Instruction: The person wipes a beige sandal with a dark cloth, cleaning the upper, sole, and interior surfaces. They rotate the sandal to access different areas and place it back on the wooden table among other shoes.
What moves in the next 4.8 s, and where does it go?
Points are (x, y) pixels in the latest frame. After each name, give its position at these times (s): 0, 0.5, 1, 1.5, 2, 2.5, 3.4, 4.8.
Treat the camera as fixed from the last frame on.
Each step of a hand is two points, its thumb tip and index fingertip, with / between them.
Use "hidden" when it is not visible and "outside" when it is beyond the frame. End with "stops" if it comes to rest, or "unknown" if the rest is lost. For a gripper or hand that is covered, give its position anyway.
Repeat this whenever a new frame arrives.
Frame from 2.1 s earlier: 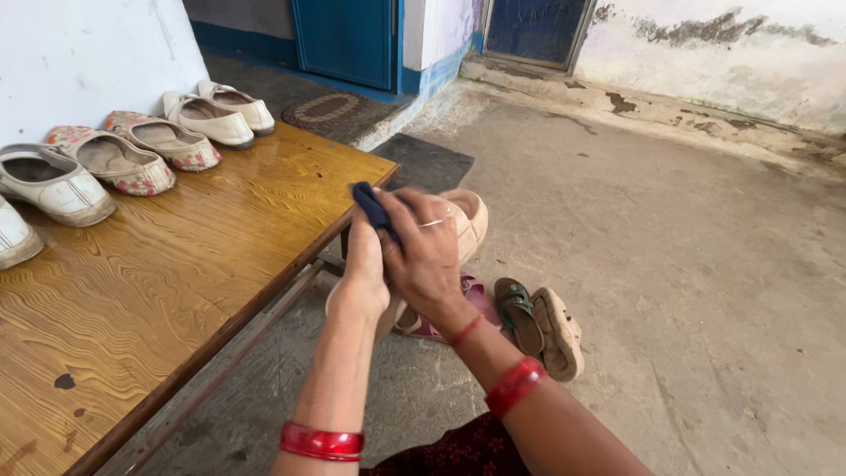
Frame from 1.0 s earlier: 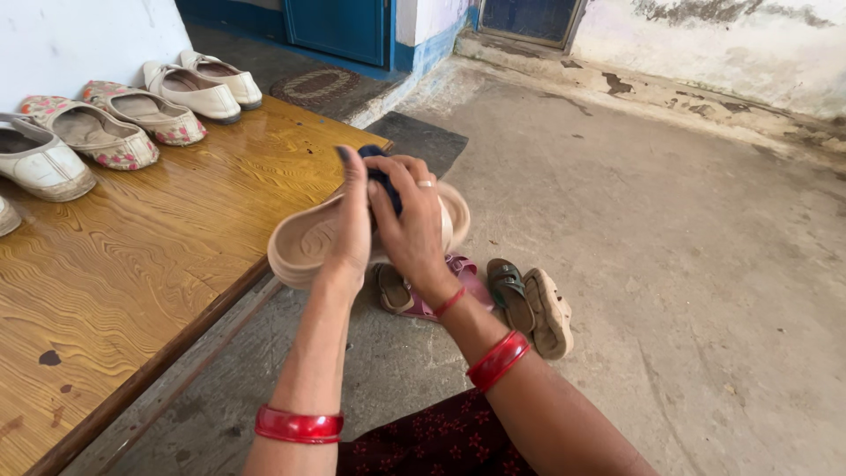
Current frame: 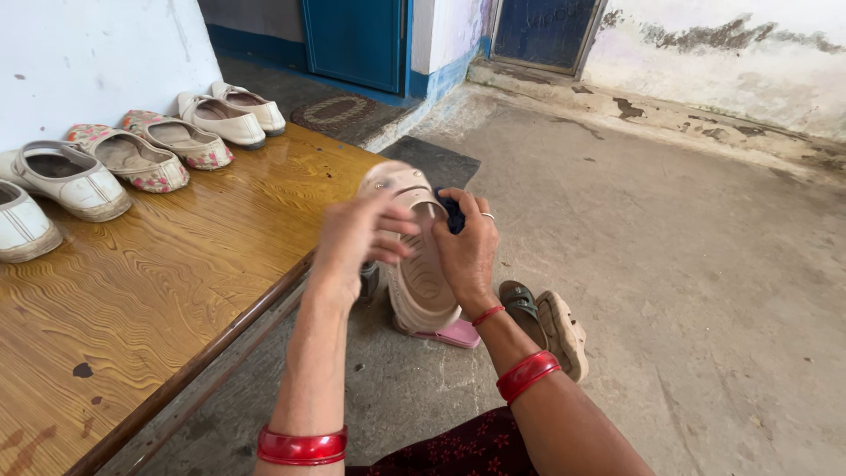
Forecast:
beige two-strap sandal: (416, 245) (367, 239) (382, 205) (376, 188) (389, 206) (379, 209) (372, 193) (381, 202)
dark navy cloth: (451, 214) (393, 219) (452, 200) (449, 235) (402, 268) (390, 261) (405, 257) (398, 255)
left hand: (389, 195)/(401, 218) (348, 189)/(312, 224) (357, 192)/(344, 191) (354, 201)/(334, 168) (357, 184)/(293, 174) (357, 181)/(286, 181) (343, 187)/(284, 182) (366, 191)/(385, 195)
right hand: (438, 218)/(444, 193) (405, 243)/(393, 228) (445, 199)/(452, 184) (469, 177)/(426, 195) (380, 243)/(377, 212) (379, 263)/(372, 236) (381, 225)/(378, 214) (387, 225)/(377, 204)

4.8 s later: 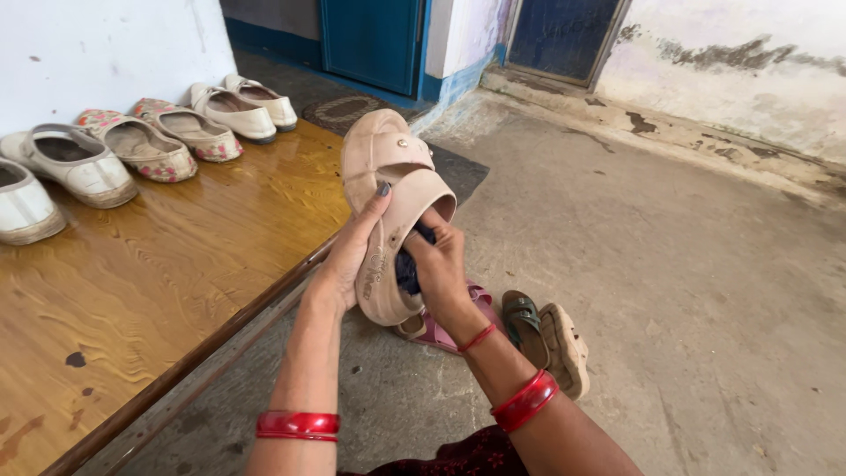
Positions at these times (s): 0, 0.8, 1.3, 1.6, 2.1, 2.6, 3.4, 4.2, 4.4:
beige two-strap sandal: (394, 209) (392, 213) (396, 227) (412, 201) (414, 183) (373, 157) (341, 144) (315, 130) (313, 130)
dark navy cloth: (408, 264) hidden hidden (431, 247) (452, 254) (438, 242) (429, 243) (400, 273) (402, 270)
left hand: (380, 198)/(398, 202) (391, 200)/(371, 194) (395, 203)/(375, 208) (346, 175)/(379, 187) (393, 246)/(373, 183) (349, 195)/(366, 193) (317, 179)/(341, 170) (306, 186)/(335, 159) (308, 183)/(331, 159)
right hand: (399, 233)/(390, 211) (427, 237)/(412, 227) (421, 246)/(414, 236) (413, 242)/(416, 236) (421, 228)/(421, 222) (443, 216)/(451, 204) (435, 232)/(428, 217) (375, 221)/(371, 222) (376, 235)/(367, 224)

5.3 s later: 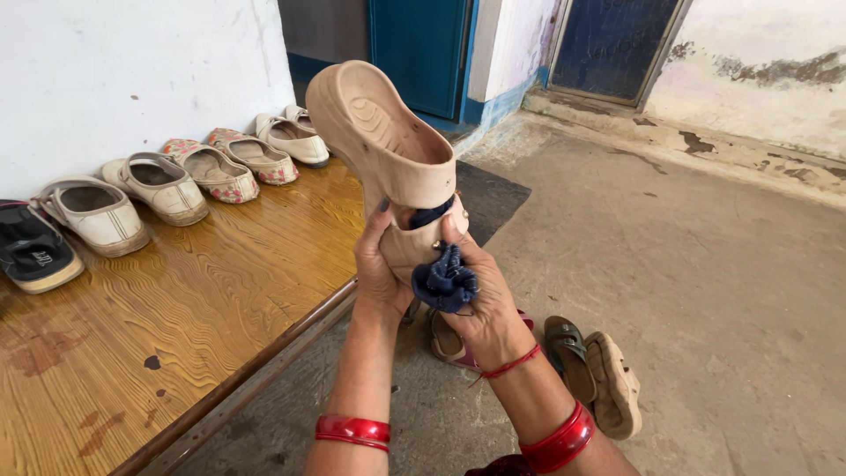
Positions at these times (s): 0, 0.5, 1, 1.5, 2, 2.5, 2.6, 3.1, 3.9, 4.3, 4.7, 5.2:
beige two-strap sandal: (394, 165) (367, 161) (375, 160) (383, 151) (380, 172) (385, 163) (374, 165) (380, 179) (414, 220) (412, 190) (366, 172) (356, 164)
dark navy cloth: (444, 278) (425, 284) (438, 287) (439, 288) (439, 270) (447, 276) (439, 285) (458, 277) (447, 268) (425, 240) (368, 203) (370, 194)
left hand: (381, 203)/(415, 185) (358, 204)/(387, 176) (361, 201)/(394, 178) (364, 197)/(407, 175) (364, 209)/(396, 186) (374, 212)/(401, 188) (362, 207)/(394, 182) (360, 207)/(389, 191) (296, 210)/(330, 227) (314, 248)/(291, 245) (323, 238)/(298, 227) (326, 232)/(303, 223)
right hand: (451, 217)/(426, 214) (417, 231)/(407, 207) (425, 224)/(412, 211) (429, 228)/(417, 212) (446, 214)/(430, 206) (446, 220)/(429, 206) (437, 225)/(426, 208) (469, 221)/(458, 247) (448, 244)/(453, 235) (424, 211)/(439, 203) (366, 177)/(374, 166) (365, 168)/(371, 159)

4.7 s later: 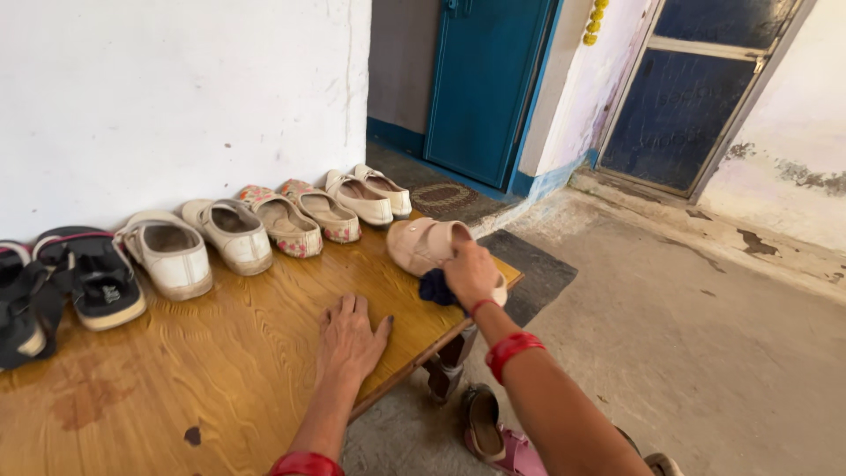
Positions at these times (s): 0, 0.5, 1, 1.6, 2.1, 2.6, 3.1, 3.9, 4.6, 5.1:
beige two-strap sandal: (436, 251) (435, 244) (424, 301) stops
beige two-strap sandal: (665, 465) (665, 465) (665, 465) outside outside (659, 406) (510, 397) (217, 334) (228, 354) (165, 272)
dark navy cloth: (438, 287) (439, 276) (604, 412) outside outside (589, 456) (427, 359) (352, 302) (318, 181) (243, 285)
left hand: (388, 321)/(363, 303) (393, 316)/(369, 301) (528, 386)/(531, 366) (561, 443)/(546, 408) (562, 454)/(544, 425) (531, 423)/(515, 398) (458, 302)/(412, 246) (272, 277)/(313, 247) (282, 278)/(326, 257) (188, 238)/(248, 229)
right hand: (440, 260)/(449, 250) (439, 249)/(446, 241) (619, 389)/(605, 389) outside outside (613, 436)/(639, 437) (437, 316)/(474, 291) (389, 259)/(383, 254) (325, 244)/(329, 211) (237, 295)/(244, 253)

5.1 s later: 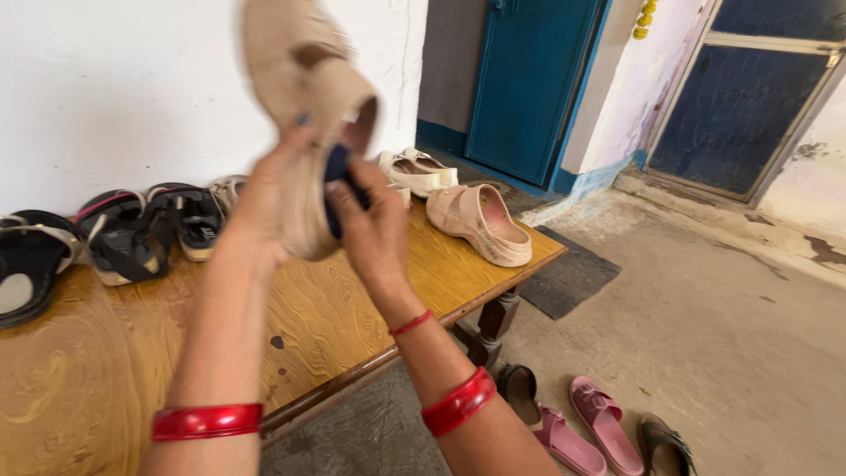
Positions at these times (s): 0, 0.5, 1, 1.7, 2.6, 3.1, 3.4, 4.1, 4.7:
beige two-strap sandal: (315, 116) (323, 161) (333, 227) (352, 191) (363, 191) (365, 209) (372, 198) (375, 197) (386, 196)
dark navy cloth: (338, 182) (338, 242) (390, 237) (435, 234) (364, 231) (368, 268) (374, 256) (361, 240) (374, 256)
left hand: (312, 119)/(343, 138) (311, 145)/(338, 173) (329, 188)/(337, 224) (339, 144)/(317, 121) (379, 171)/(339, 157) (365, 183)/(350, 160) (353, 180)/(341, 156) (350, 178)/(343, 158) (366, 179)/(361, 158)
right hand: (335, 188)/(339, 157) (341, 223)/(340, 219) (405, 240)/(381, 216) (434, 216)/(439, 194) (364, 230)/(357, 212) (385, 282)/(376, 259) (356, 261)/(362, 254) (357, 261)/(369, 241) (361, 269)/(369, 261)

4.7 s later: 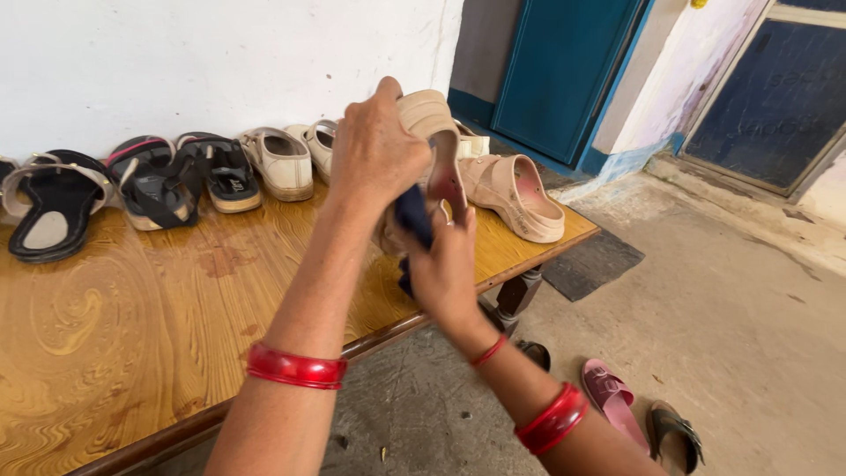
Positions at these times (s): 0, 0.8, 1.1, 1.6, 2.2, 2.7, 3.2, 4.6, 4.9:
beige two-strap sandal: (430, 159) (438, 190) (432, 183) (435, 186) (434, 181) (415, 164) (425, 174) (309, 214) (332, 227)
dark navy cloth: (412, 221) (434, 256) (411, 239) (444, 254) (437, 253) (403, 244) (405, 243) (432, 299) (411, 348)
left hand: (410, 140)/(406, 117) (436, 181)/(442, 135) (442, 166)/(424, 129) (437, 178)/(430, 137) (434, 173)/(428, 125) (414, 159)/(395, 113) (427, 165)/(412, 121) (360, 197)/(360, 155) (417, 228)/(390, 203)
right hand: (399, 233)/(407, 226) (453, 269)/(427, 238) (400, 267)/(414, 213) (439, 246)/(427, 232) (442, 246)/(423, 230) (408, 265)/(398, 230) (419, 269)/(403, 237) (391, 251)/(377, 232) (370, 299)/(352, 280)

